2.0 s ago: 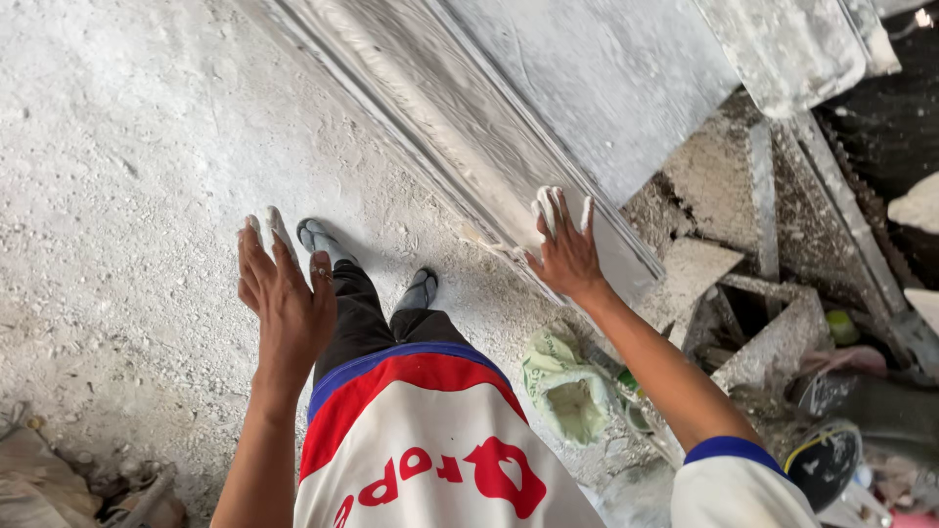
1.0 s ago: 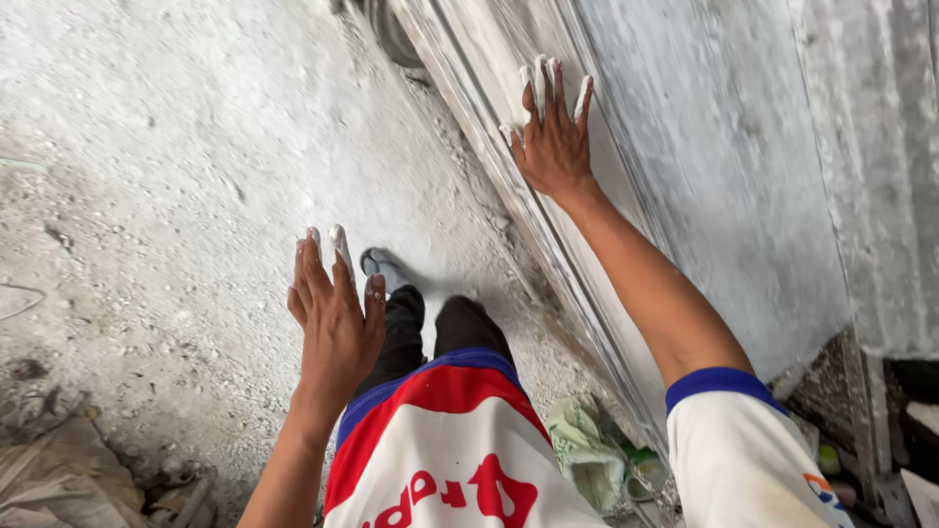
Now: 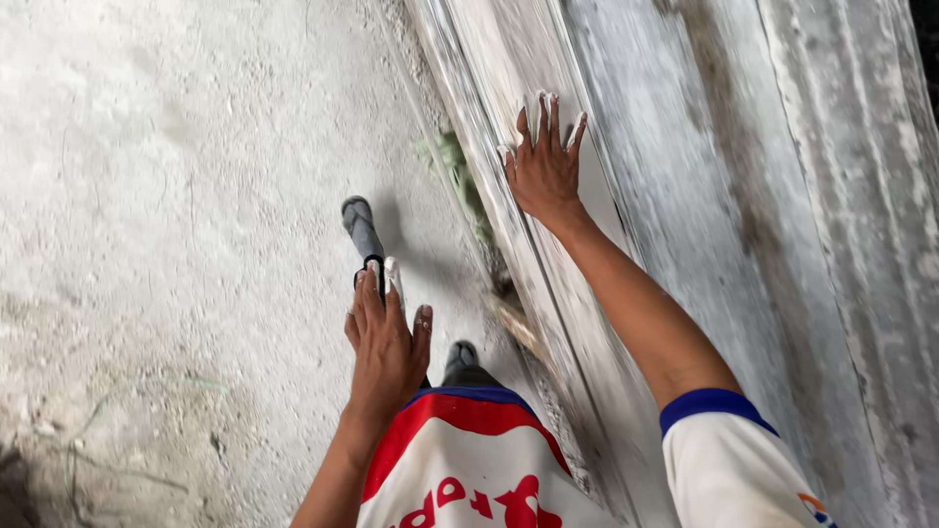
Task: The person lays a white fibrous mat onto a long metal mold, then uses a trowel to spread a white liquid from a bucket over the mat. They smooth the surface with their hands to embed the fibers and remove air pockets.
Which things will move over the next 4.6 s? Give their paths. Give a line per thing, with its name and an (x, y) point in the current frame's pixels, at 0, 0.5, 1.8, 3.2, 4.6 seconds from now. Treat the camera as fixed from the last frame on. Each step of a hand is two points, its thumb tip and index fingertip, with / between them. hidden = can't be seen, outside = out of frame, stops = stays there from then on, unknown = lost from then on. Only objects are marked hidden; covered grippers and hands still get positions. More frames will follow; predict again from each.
left hand: (425, 310)/(390, 274) (391, 167)/(361, 134) (393, 100)/(365, 55) (654, 344)/(684, 315) (647, 357)/(680, 330)
right hand: (507, 153)/(526, 109) (485, 3)/outside (563, 83)/(558, 86) outside outside

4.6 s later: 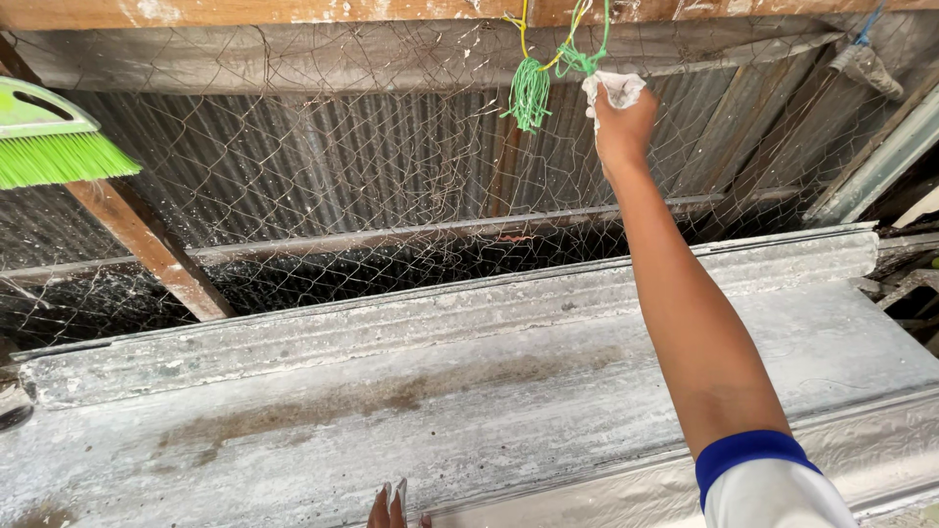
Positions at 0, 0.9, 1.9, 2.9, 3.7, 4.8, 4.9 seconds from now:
short green twine piece: (581, 59) (433, 468) outside hidden hidden outside outside
left hand: (414, 493)/(390, 460) (386, 524)/(355, 498) outside outside outside outside outside
right hand: (596, 85)/(598, 80) (435, 465)/(430, 457) outside outside outside outside outside

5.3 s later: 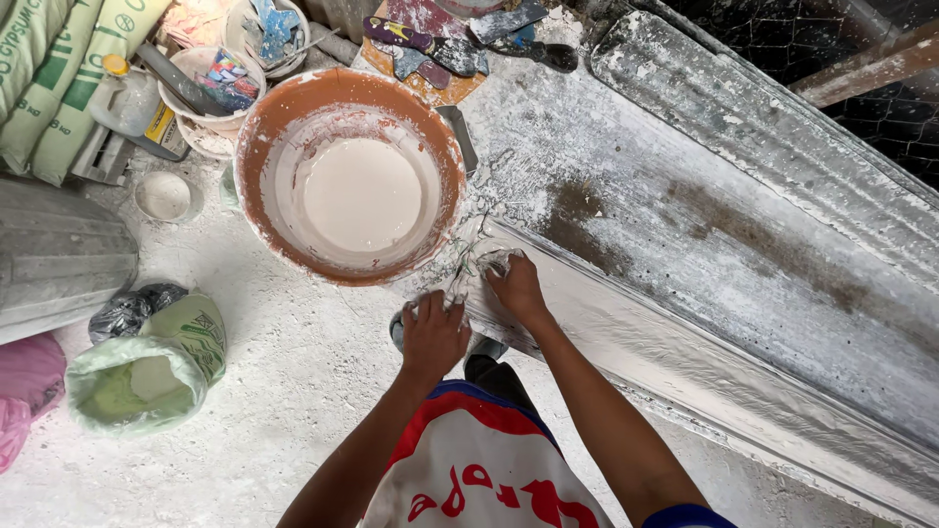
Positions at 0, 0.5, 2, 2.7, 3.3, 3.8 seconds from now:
left hand: (464, 326)/(458, 305) (486, 305)/(478, 279) (487, 298)/(477, 277) (489, 303)/(478, 268) (478, 305)/(467, 286) (507, 314)/(493, 282)
right hand: (488, 272)/(505, 270) (499, 279)/(509, 273) (493, 252)/(502, 247) (495, 275)/(488, 247) (506, 304)/(514, 298) (547, 333)/(541, 298)

